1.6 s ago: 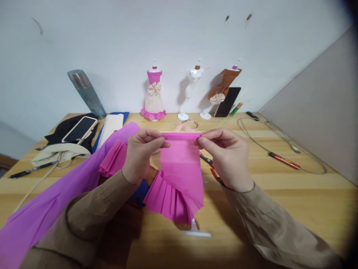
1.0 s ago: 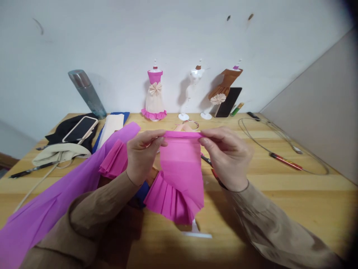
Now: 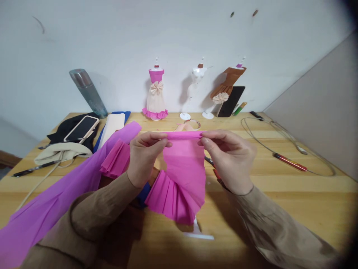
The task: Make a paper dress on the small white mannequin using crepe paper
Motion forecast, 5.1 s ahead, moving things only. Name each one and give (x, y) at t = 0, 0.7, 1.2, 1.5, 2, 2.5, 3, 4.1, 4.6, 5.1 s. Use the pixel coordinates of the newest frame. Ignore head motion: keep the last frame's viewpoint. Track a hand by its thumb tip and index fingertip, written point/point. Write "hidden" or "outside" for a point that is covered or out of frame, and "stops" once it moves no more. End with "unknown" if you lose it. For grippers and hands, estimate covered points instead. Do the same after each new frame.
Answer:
right hand: (201, 138)/(201, 137) (201, 138)/(194, 135) (199, 139)/(197, 138) (200, 139)/(196, 139) (199, 138)/(193, 138) (198, 140)/(196, 139) (201, 141)/(200, 139) (200, 140)/(195, 140) (200, 140)/(199, 140) (201, 140)/(198, 140)

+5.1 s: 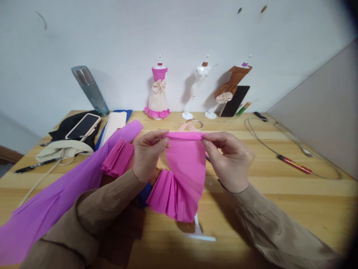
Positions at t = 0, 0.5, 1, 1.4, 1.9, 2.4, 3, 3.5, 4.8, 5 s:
long pleated pink crepe paper strip: (185, 178) (184, 178) (186, 178) (185, 177) (183, 176) (184, 176) (184, 176) (178, 172) (186, 175) (186, 175)
right hand: (205, 140)/(201, 140) (204, 139)/(196, 137) (202, 140)/(202, 139) (204, 140)/(201, 139) (204, 138)/(198, 137) (204, 140)/(201, 139) (204, 139)/(199, 136) (205, 140)/(201, 143) (205, 140)/(209, 142) (205, 140)/(208, 140)

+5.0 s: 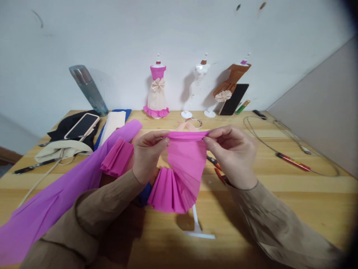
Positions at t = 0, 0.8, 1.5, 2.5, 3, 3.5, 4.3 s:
right hand: (204, 138)/(207, 138) (206, 135)/(201, 136) (203, 137)/(205, 141) (206, 137)/(211, 142) (208, 140)/(210, 142) (209, 139)/(214, 144) (208, 139)/(207, 132)

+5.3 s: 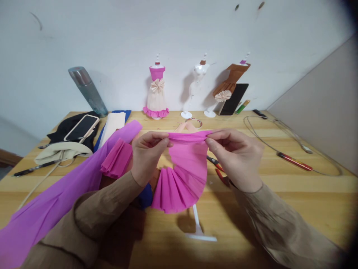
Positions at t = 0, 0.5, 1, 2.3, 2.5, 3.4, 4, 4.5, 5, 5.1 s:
left hand: (171, 139)/(169, 137) (172, 140)/(169, 138) (171, 139)/(169, 137) (167, 140)/(167, 136) (167, 140)/(167, 135) (167, 142)/(169, 137) (164, 143)/(168, 139) (170, 148)/(173, 144) (170, 151)/(173, 148) (169, 150)/(172, 148)
right hand: (206, 139)/(207, 142) (207, 140)/(207, 143) (206, 142)/(206, 144) (205, 143)/(205, 146) (206, 143)/(205, 147) (206, 143)/(206, 144) (204, 140)/(197, 141) (208, 140)/(205, 143) (200, 145)/(203, 150) (199, 146)/(203, 150)

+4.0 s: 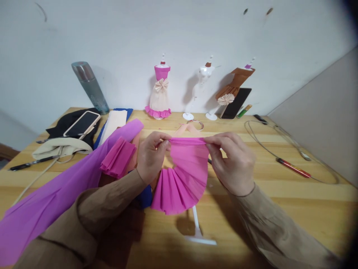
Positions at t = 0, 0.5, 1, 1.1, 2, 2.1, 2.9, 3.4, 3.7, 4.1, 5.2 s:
long pleated pink crepe paper strip: (186, 176) (187, 177) (185, 180) (185, 180) (183, 181) (182, 181) (183, 180) (187, 178) (186, 177) (184, 178) (187, 193)
left hand: (167, 143)/(170, 140) (173, 148)/(176, 145) (172, 151)/(175, 149) (172, 151)/(174, 149) (172, 152)/(176, 157) (169, 152)/(173, 158) (178, 156)/(180, 159) (173, 144)/(171, 146) (177, 143)/(171, 143) (178, 140)/(170, 140) (191, 157)/(185, 150)
right hand: (208, 143)/(200, 143) (212, 143)/(208, 145) (203, 148)/(206, 152) (202, 149)/(206, 152) (200, 154)/(201, 160) (199, 155)/(199, 161) (200, 151)/(202, 155) (203, 145)/(206, 143) (202, 144)/(204, 144) (203, 141)/(205, 142) (226, 169)/(225, 164)

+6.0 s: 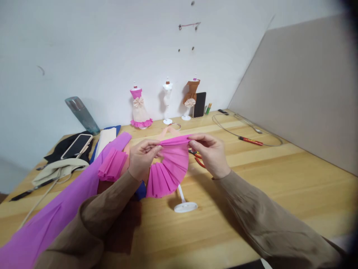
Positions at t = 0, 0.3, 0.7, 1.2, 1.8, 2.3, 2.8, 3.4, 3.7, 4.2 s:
left hand: (164, 146)/(160, 142) (164, 149)/(159, 132) (162, 151)/(162, 143) (162, 144)/(158, 143) (158, 142)/(155, 141) (158, 142)/(154, 141) (160, 143)/(155, 142) (159, 144)/(156, 138) (157, 144)/(157, 140) (155, 141)/(158, 141)
right hand: (188, 142)/(189, 138) (185, 141)/(186, 137) (182, 141)/(183, 138) (180, 141)/(181, 139) (177, 138)/(180, 136) (177, 139)/(180, 137) (177, 137)/(180, 138) (177, 139)/(182, 139) (177, 138)/(180, 136) (178, 136)/(173, 136)

